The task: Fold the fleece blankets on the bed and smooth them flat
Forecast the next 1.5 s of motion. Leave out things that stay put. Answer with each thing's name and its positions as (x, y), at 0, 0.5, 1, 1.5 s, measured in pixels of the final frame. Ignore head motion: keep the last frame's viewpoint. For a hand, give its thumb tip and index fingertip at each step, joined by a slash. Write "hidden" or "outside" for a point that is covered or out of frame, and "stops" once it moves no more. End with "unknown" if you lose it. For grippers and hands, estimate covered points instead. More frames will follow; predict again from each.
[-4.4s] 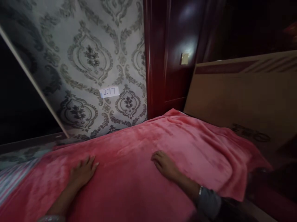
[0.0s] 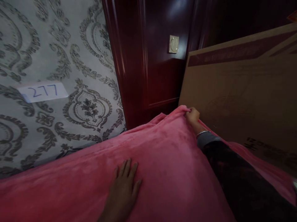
right hand: (188, 112)/(187, 111) (178, 124)/(176, 121) (214, 142)/(211, 144) (223, 144)/(223, 146)

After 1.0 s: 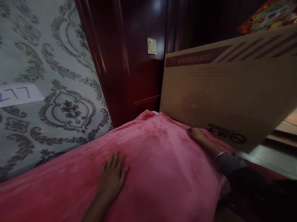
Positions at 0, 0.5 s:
right hand: (187, 131)/(186, 133) (194, 132)/(195, 133)

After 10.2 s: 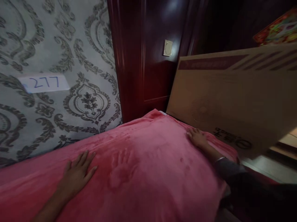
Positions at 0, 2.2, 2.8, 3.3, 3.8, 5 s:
pink fleece blanket: (130, 176) (126, 181) (133, 186) (127, 195) (130, 190) (125, 191)

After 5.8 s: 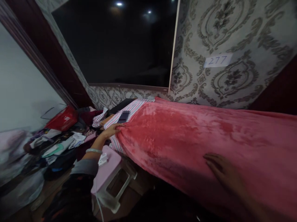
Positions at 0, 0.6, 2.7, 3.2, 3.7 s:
pink fleece blanket: (220, 154) (233, 157) (290, 134) (217, 139) (214, 137)
left hand: (122, 131)/(122, 128) (117, 115)/(116, 114) (108, 15)/(107, 21) (136, 76)/(136, 76) (164, 99)/(165, 95)
right hand: (207, 160)/(203, 157) (195, 160)/(193, 149) unknown

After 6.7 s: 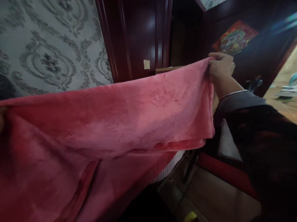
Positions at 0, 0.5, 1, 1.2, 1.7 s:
pink fleece blanket: (102, 142) (107, 147) (123, 148) (123, 149) (117, 149)
right hand: (209, 61)/(209, 56) (173, 95)/(173, 92) (170, 120)/(169, 118) (174, 123)/(173, 122) (185, 132)/(183, 133)

